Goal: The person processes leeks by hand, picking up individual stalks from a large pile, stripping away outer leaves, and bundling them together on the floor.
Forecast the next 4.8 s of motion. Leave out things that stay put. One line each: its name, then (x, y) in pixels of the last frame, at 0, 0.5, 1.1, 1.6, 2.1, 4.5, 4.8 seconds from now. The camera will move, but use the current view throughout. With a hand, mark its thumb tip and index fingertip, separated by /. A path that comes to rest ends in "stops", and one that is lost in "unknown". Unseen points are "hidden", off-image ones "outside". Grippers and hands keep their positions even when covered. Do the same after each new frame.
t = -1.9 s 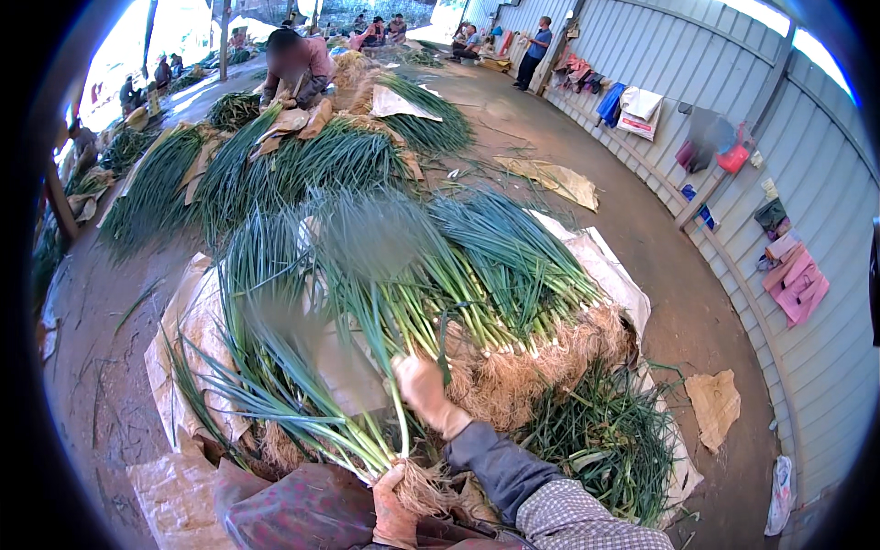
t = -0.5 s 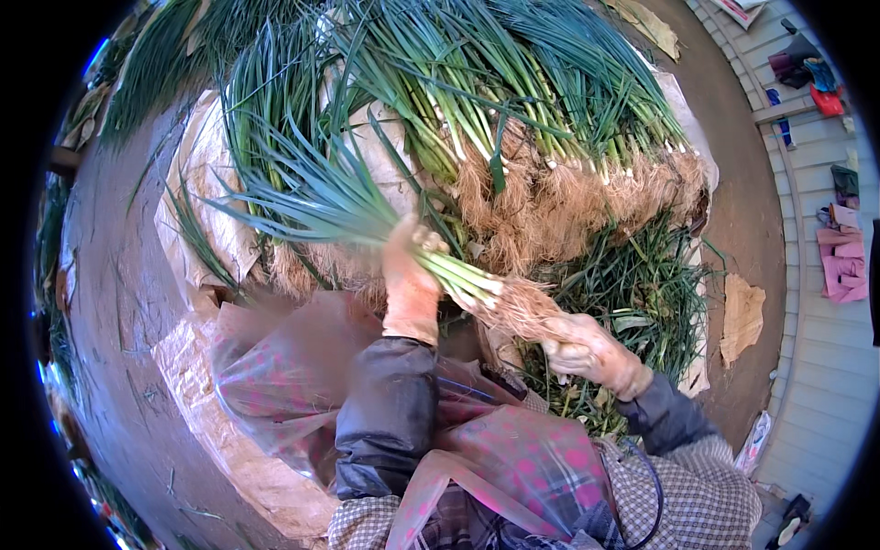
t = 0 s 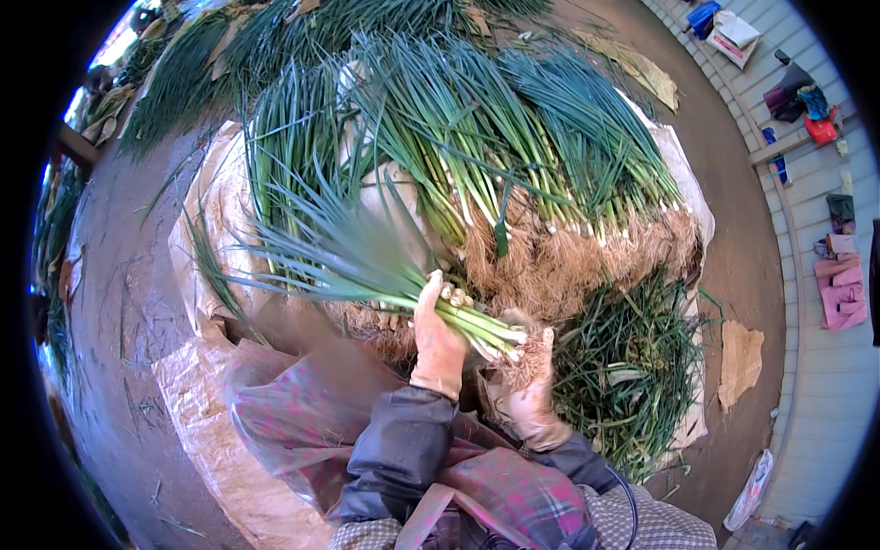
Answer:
bunch of leeks: (385, 286) (371, 285) (367, 290) (367, 294) (368, 293) (371, 289) (369, 283)
leek stalks with roots: (451, 172) (454, 173) (442, 216) (434, 219) (433, 222) (416, 229) hidden
left hand: (448, 279)/(449, 286) (461, 349)/(457, 337) (464, 340)/(463, 333) (453, 338)/(461, 332) (453, 338)/(453, 327) (463, 337)/(473, 330) (450, 390)/(459, 362)
right hand: (548, 331)/(523, 314) (493, 249)/(510, 251) (495, 270)/(484, 275) (531, 263)/(522, 269) (563, 302)/(553, 306) (543, 325)/(529, 337) (580, 350)/(593, 357)

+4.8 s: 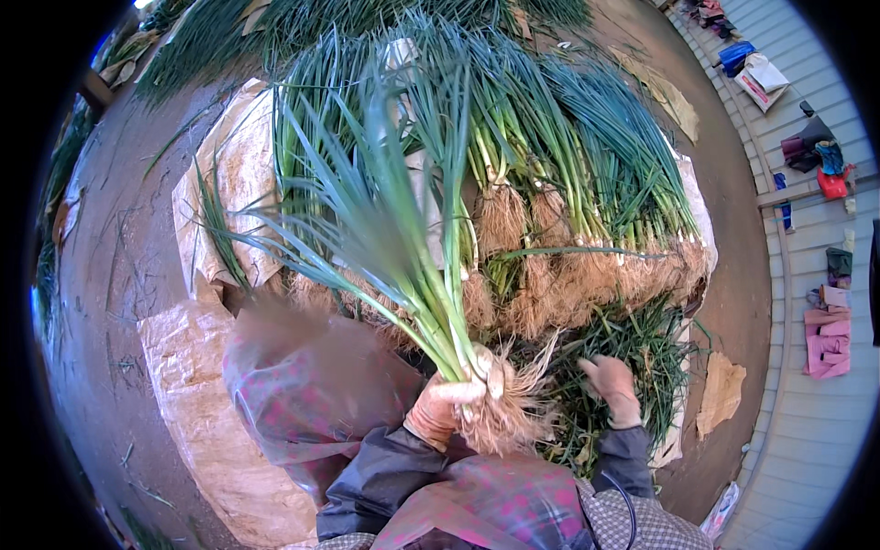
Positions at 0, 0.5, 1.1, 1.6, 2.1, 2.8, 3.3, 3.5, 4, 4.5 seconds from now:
bunch of leeks: (406, 268) (366, 276) (389, 261) (386, 270) (387, 266) (388, 268) (385, 274) (387, 269) (385, 268) (382, 276)
pair of leek stalks: (478, 151) (454, 188) (472, 192) (466, 209) (471, 211) (467, 214) (461, 217) (469, 221) (467, 225) (463, 229)
left hand: (478, 388)/(488, 361) (449, 321)/(448, 308) (485, 325)/(484, 309) (475, 327)/(472, 313) (476, 327)/(480, 310) (487, 327)/(479, 310) (475, 328)/(468, 314) (477, 329)/(476, 313) (464, 336)/(468, 321) (448, 343)/(459, 326)
right hand: (586, 362)/(595, 369) (485, 259)/(481, 273) (462, 226)/(487, 220) (471, 280)/(482, 283) (496, 238)/(491, 247) (484, 286)/(494, 278) (475, 301)/(475, 293) (485, 324)/(479, 336) (585, 386)/(601, 374) (479, 342)/(458, 313)

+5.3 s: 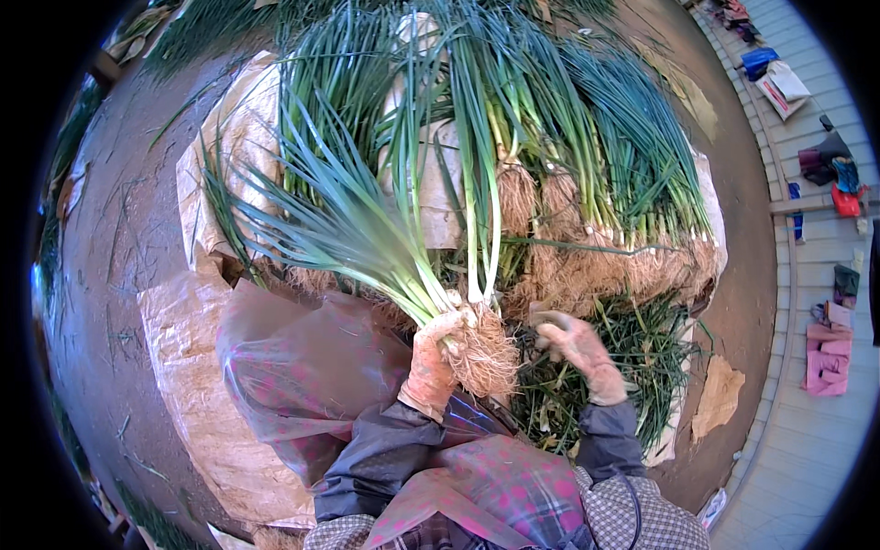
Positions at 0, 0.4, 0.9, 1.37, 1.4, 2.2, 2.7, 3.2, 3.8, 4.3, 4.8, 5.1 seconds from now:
bunch of leeks: (389, 247) (386, 246) (397, 234) (390, 241) (391, 242) (378, 247) (396, 227) (388, 211) (400, 236) (376, 239) (378, 242) (392, 241)
pair of leek stalks: (481, 203) (480, 184) (460, 194) (445, 197) (449, 200) (444, 203) hidden hidden hidden hidden hidden hidden
clump of untrimmed leeks: (506, 121) (506, 121) (506, 121) (506, 121) (506, 121) (506, 121) (506, 121) (503, 104) (502, 165) (496, 165) (476, 188) (484, 187)
left hand: (457, 317)/(461, 300) (474, 336)/(471, 312) (479, 326)/(487, 317) (470, 314)/(482, 301) (469, 312)/(483, 298) (458, 309)/(461, 303) (493, 327)/(494, 306) (459, 360)/(494, 301) (480, 337)/(494, 310) (477, 325)/(477, 297) (465, 328)/(471, 284) (480, 333)/(490, 300)
right hand: (543, 319)/(537, 319) (487, 283)/(499, 257) (469, 222)/(481, 222) (525, 321)/(520, 325) (540, 335)/(532, 340) (554, 378)/(549, 364) (448, 196)/(451, 203) (500, 200)/(525, 195) (541, 384)/(544, 378) (495, 244)/(502, 258) (533, 307)/(528, 304) (511, 250)/(495, 256)

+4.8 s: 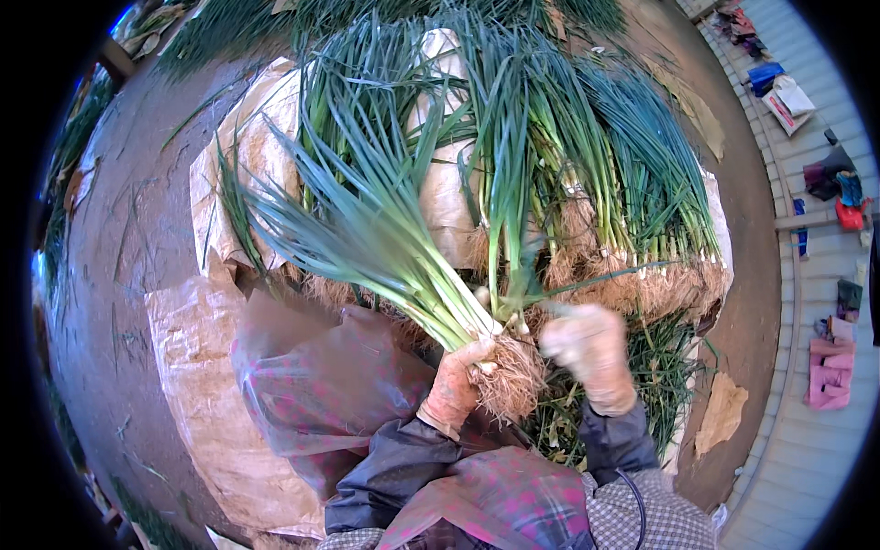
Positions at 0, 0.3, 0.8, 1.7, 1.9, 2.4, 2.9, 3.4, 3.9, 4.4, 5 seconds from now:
bunch of leeks: (406, 261) (419, 261) (411, 262) (411, 258) (410, 259) (412, 260) (413, 259) (420, 261) (410, 268) (409, 263) (431, 270)
clump of untrimmed leeks: (506, 213) (512, 211) (523, 210) (511, 212) (506, 211) (505, 212) (515, 208) (519, 221) (516, 220) (526, 221) (537, 222)
left hand: (490, 348)/(495, 305) (504, 353)/(513, 321) (490, 341)/(487, 314) (494, 337)/(491, 318) (490, 338)/(486, 318) (489, 336)/(492, 324) (480, 346)/(495, 318) (483, 347)/(489, 320) (479, 353)/(490, 329) (473, 342)/(483, 319) (510, 367)/(516, 349)
right hand: (557, 329)/(552, 326) (533, 272)/(516, 277) (554, 290)/(535, 292) (495, 317)/(509, 307) (493, 314)/(507, 309) (499, 335)/(486, 306) (522, 317)/(515, 314) (584, 383)/(588, 372) (513, 318)/(520, 324) (510, 348)/(504, 314) (525, 316)/(526, 291)

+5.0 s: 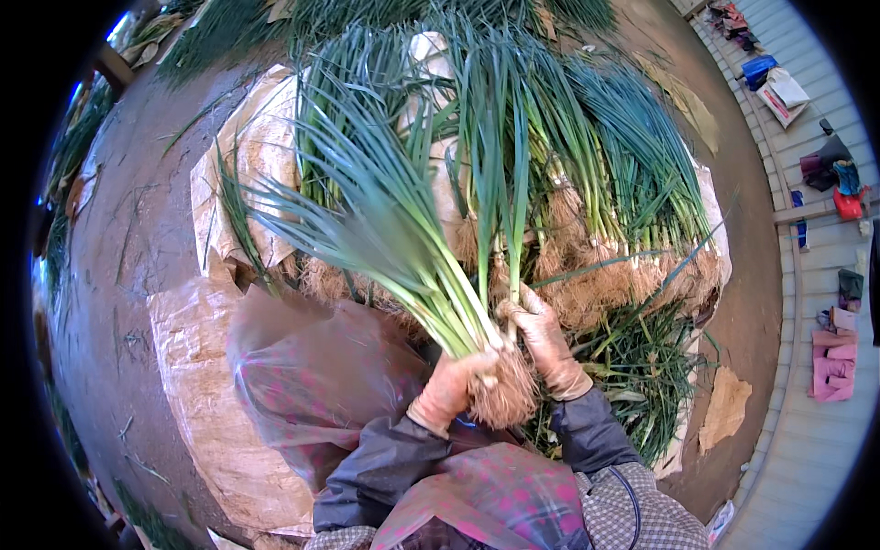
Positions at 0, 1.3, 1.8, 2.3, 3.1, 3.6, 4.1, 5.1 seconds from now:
bunch of leeks: (410, 264) (379, 256) (383, 261) (377, 261) (386, 262) (391, 263) (383, 265) (394, 262)
clump of untrimmed leeks: (512, 213) (483, 209) (477, 221) (475, 218) (485, 214) (479, 224) (475, 223) hidden
left hand: (491, 356)/(497, 339) (465, 343)/(470, 313) (456, 340)/(465, 307) (466, 337)/(465, 306) (466, 349)/(478, 327) (460, 342)/(477, 328) (453, 341)/(462, 310) (458, 347)/(473, 313)
right hand: (506, 307)/(507, 282) (489, 280)/(499, 292) (560, 343)/(553, 340) (496, 362)/(499, 370) (497, 300)/(484, 305) (496, 322)/(494, 285) (533, 332)/(529, 320) (580, 325)/(569, 332)

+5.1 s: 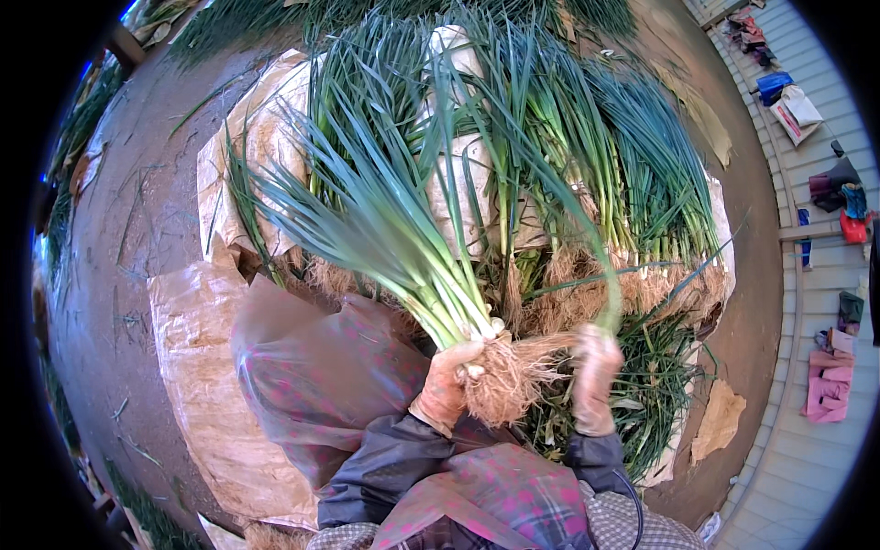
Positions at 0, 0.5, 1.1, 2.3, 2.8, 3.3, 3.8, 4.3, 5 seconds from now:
thin leek stalks: (506, 192) (514, 193) (530, 221) (521, 229) (506, 218) (517, 211) (529, 231) hidden hidden
small tied bundle of leeks: hidden (562, 142) (562, 142) (562, 142) (562, 142) (562, 142) (562, 142) (562, 142) (550, 165)
left hand: (471, 349)/(487, 315) (477, 348)/(490, 315) (491, 351)/(505, 319) (477, 351)/(493, 319) (476, 352)/(493, 321) (495, 354)/(505, 323) (479, 348)/(495, 313) (500, 369)/(504, 349) (473, 357)/(491, 319)
right hand: (591, 332)/(579, 339) (506, 289)/(520, 288) (572, 316)/(571, 314) (551, 360)/(555, 353) (507, 322)/(509, 321) (500, 236)/(516, 249) (575, 391)/(588, 379) (496, 312)/(491, 293) (560, 259)/(572, 263)

